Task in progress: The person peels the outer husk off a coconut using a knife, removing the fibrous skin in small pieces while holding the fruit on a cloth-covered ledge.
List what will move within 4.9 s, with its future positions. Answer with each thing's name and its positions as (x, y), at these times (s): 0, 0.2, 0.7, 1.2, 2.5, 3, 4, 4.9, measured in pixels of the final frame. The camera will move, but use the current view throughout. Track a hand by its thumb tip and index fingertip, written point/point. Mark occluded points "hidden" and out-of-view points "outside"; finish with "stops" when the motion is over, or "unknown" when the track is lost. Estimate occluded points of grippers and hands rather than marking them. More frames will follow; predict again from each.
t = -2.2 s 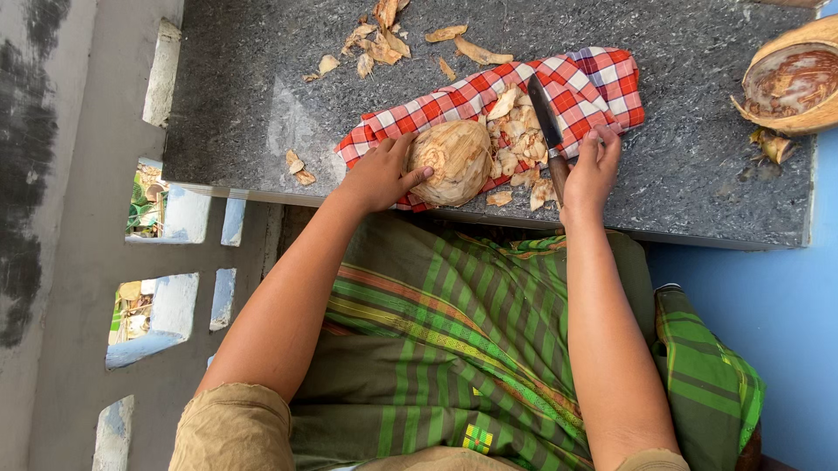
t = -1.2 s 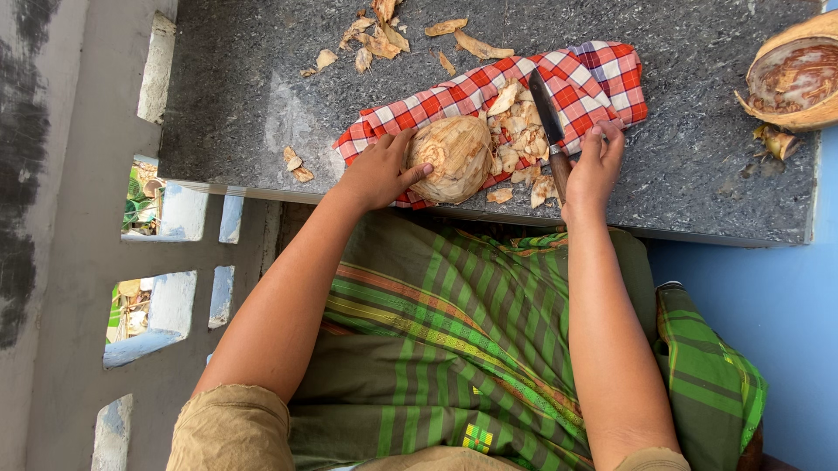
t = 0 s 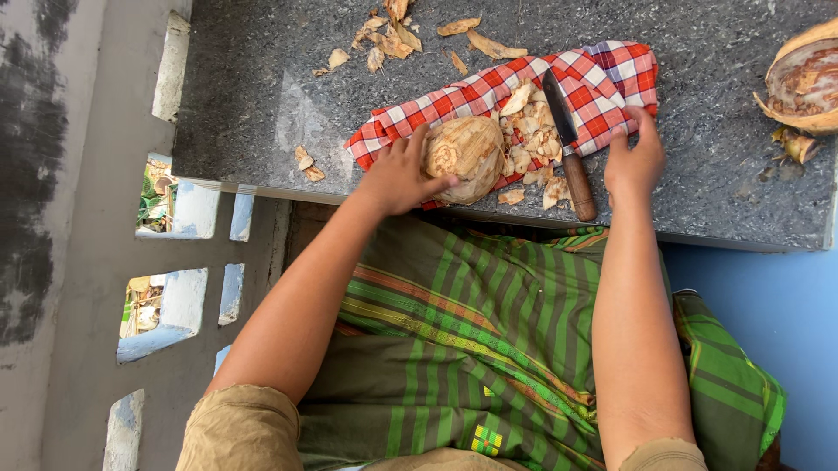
peeled coconut: (463, 158) (469, 158) (467, 147) (461, 147) (460, 138) (461, 142) stops
knife with wooden handle: (568, 144) (568, 144) (568, 156) (499, 149) (473, 143) (481, 123) (498, 148) (482, 172)
left hand: (460, 180)/(424, 120) (475, 199)/(435, 126) (470, 183)/(438, 110) (471, 182)/(430, 115) (469, 183)/(428, 107) (470, 185)/(440, 108) (466, 186)/(439, 110) (475, 184)/(424, 111)
right hand: (616, 131)/(628, 111) (616, 141)/(622, 121) (551, 200)/(587, 187) (504, 186)/(516, 169) (478, 157)/(492, 169) (485, 133)/(493, 150) (494, 124)/(503, 160) (488, 182)/(508, 198)

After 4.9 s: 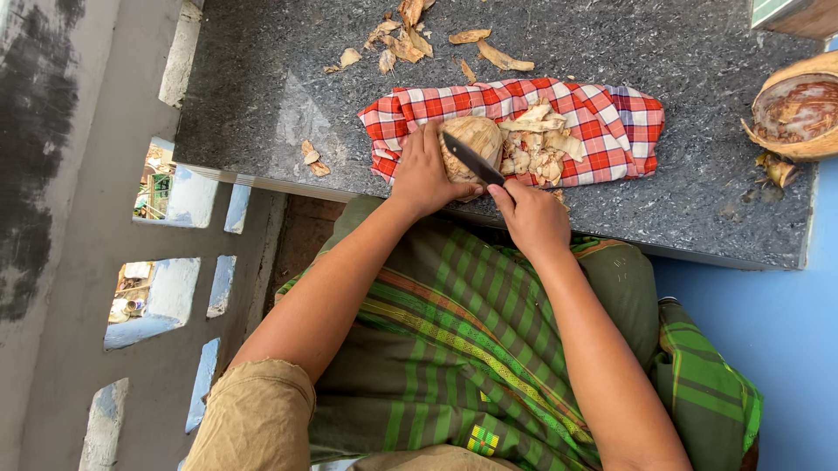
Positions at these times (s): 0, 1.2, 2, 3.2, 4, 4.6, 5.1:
knife with wooden handle: (492, 177) (476, 174) (487, 134) (494, 136) (497, 126) (508, 132) (497, 172)
left hand: (478, 190)/(434, 116) (468, 181)/(434, 116) (474, 193)/(434, 119) (475, 190)/(435, 114) (477, 189)/(437, 113) (480, 189)/(436, 111) (482, 185)/(464, 121)
right hand: (493, 188)/(511, 204) (470, 185)/(498, 195) (484, 141)/(510, 171) (499, 142)/(512, 169) (504, 131)/(522, 171) (511, 126)/(508, 149) (500, 192)/(492, 203)

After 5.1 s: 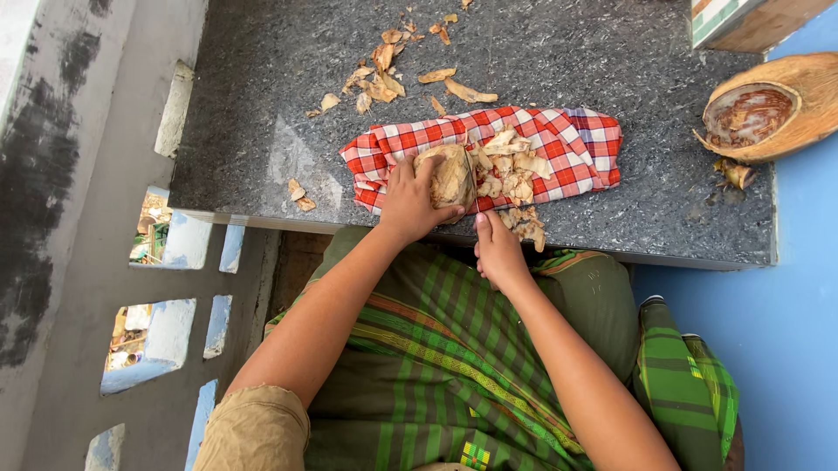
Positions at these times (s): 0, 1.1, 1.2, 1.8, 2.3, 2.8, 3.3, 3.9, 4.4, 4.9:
peeled coconut: (445, 178) (447, 183) (447, 181) (448, 189) (444, 186) (446, 191) (446, 182) (427, 180) (439, 179) (449, 185)
knife with wooden handle: (475, 199) (474, 199) (475, 194) (478, 186) (471, 160) (478, 215) (487, 209) (468, 207) (467, 193) (475, 190)
left hand: (462, 213)/(440, 155) (456, 220)/(440, 161) (456, 219)/(438, 160) (457, 217)/(441, 153) (451, 218)/(440, 156) (451, 220)/(439, 159) (454, 193)/(434, 147) (429, 153)/(420, 154) (439, 152)/(426, 150) (456, 160)/(444, 153)
right hand: (479, 217)/(473, 229) (478, 203)/(472, 228) (478, 200)/(474, 229) (482, 193)/(474, 219) (469, 164)/(467, 201) (479, 229)/(476, 242) (483, 219)/(474, 229) (476, 226)/(474, 236) (470, 210)/(469, 222) (481, 207)/(474, 224)

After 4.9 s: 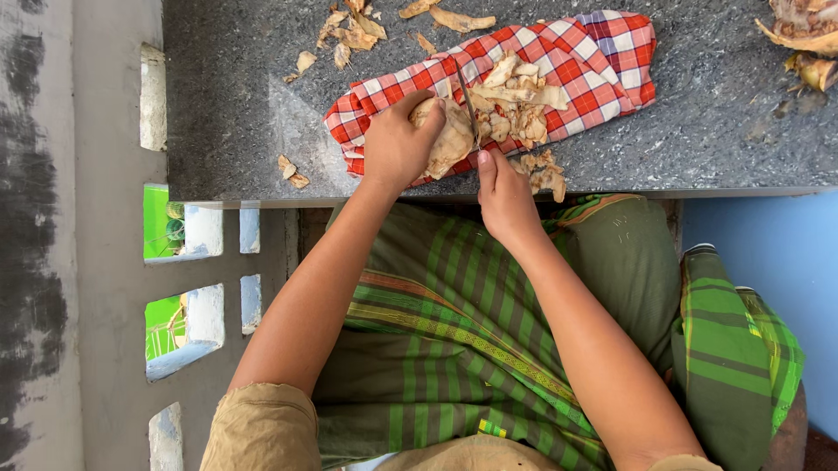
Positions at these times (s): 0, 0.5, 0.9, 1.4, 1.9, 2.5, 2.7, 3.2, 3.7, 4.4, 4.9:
peeled coconut: (440, 135) (435, 132) (425, 131) (402, 122) (406, 118) (414, 117) (406, 121) (411, 118) (415, 113) (421, 123) (413, 123)
knife with wooden handle: (475, 133) (479, 137) (466, 123) (430, 127) (433, 109) (457, 124) (433, 127) (435, 122) (451, 117) (462, 130) (445, 142)
left hand: (441, 104)/(430, 96) (429, 98)/(422, 93) (413, 98)/(415, 97) (372, 76)/(376, 92) (404, 98)/(387, 90) (414, 103)/(393, 89) (393, 94)/(388, 93) (391, 101)/(396, 90) (393, 96)/(395, 85) (398, 110)/(403, 91) (387, 104)/(388, 94)
right hand: (483, 155)/(481, 174) (484, 146)/(480, 176) (476, 124)/(470, 156) (429, 162)/(438, 146) (435, 135)/(439, 146) (456, 142)/(451, 149) (437, 156)/(443, 157) (445, 144)/(458, 157) (461, 132)/(472, 151) (469, 134)/(462, 149) (452, 161)/(469, 174)

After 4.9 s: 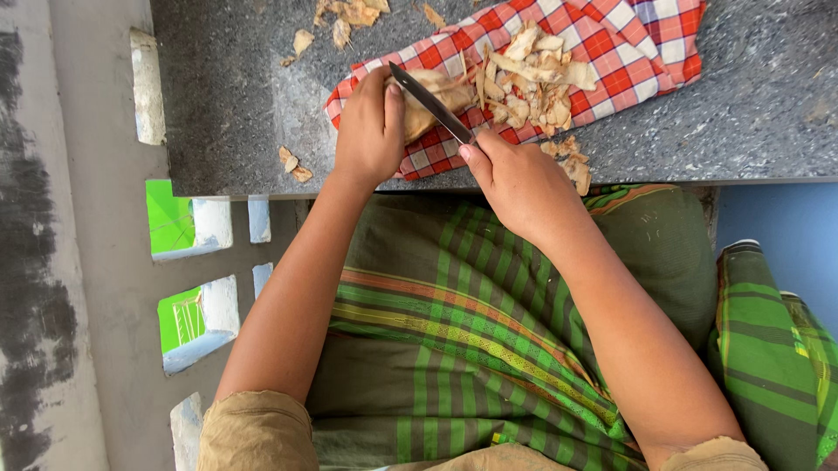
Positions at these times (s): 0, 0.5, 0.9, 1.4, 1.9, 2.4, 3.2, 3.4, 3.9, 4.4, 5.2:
peeled coconut: (422, 106) (424, 109) (433, 113) (412, 102) (414, 99) (426, 110) (419, 115) (424, 109) (456, 109) stops
knife with wooden handle: (457, 128) (450, 99) (466, 99) (458, 114) (456, 110) (473, 111) (464, 107) (458, 118) (472, 150) (470, 169) (462, 158)
left hand: (392, 86)/(393, 74) (408, 94)/(401, 74) (416, 105)/(410, 85) (434, 118)/(393, 71) (434, 117)/(401, 72) (433, 135)/(407, 79) (438, 159)/(376, 76) (448, 145)/(377, 78) (469, 160)/(400, 84) (462, 156)/(406, 82) (462, 164)/(409, 83)
right hand: (464, 150)/(485, 162) (462, 113)/(478, 141) (475, 113)/(485, 132) (471, 135)/(482, 152) (472, 126)/(478, 143) (481, 127)/(484, 145) (468, 130)/(479, 140) (464, 141)/(479, 148) (478, 173)/(491, 172) (474, 188)/(494, 179) (463, 176)/(492, 177)

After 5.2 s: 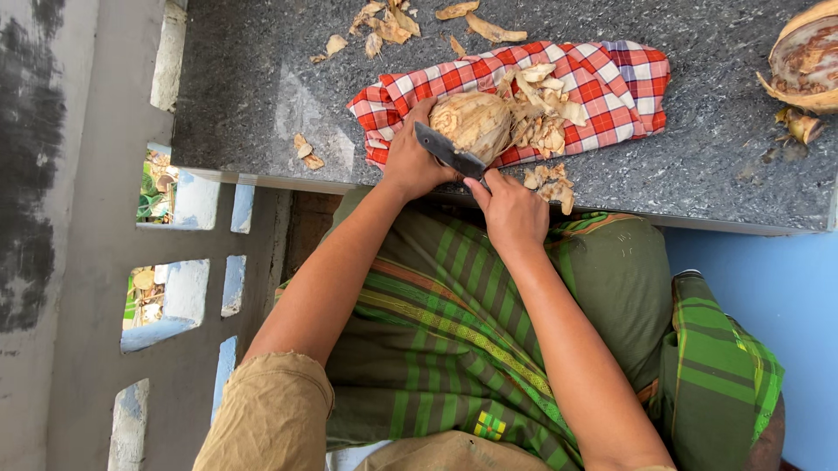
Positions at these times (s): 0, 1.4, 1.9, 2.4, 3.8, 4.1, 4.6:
knife with wooden handle: (469, 166) (475, 162) (472, 164) (476, 159) (484, 141) (492, 100) (494, 129)
right hand: (468, 181)/(492, 187) (478, 180)/(492, 183) (471, 180)/(489, 185) (475, 173)/(495, 187) (483, 152)/(498, 174) (498, 113)/(511, 149) (499, 134)/(509, 164)

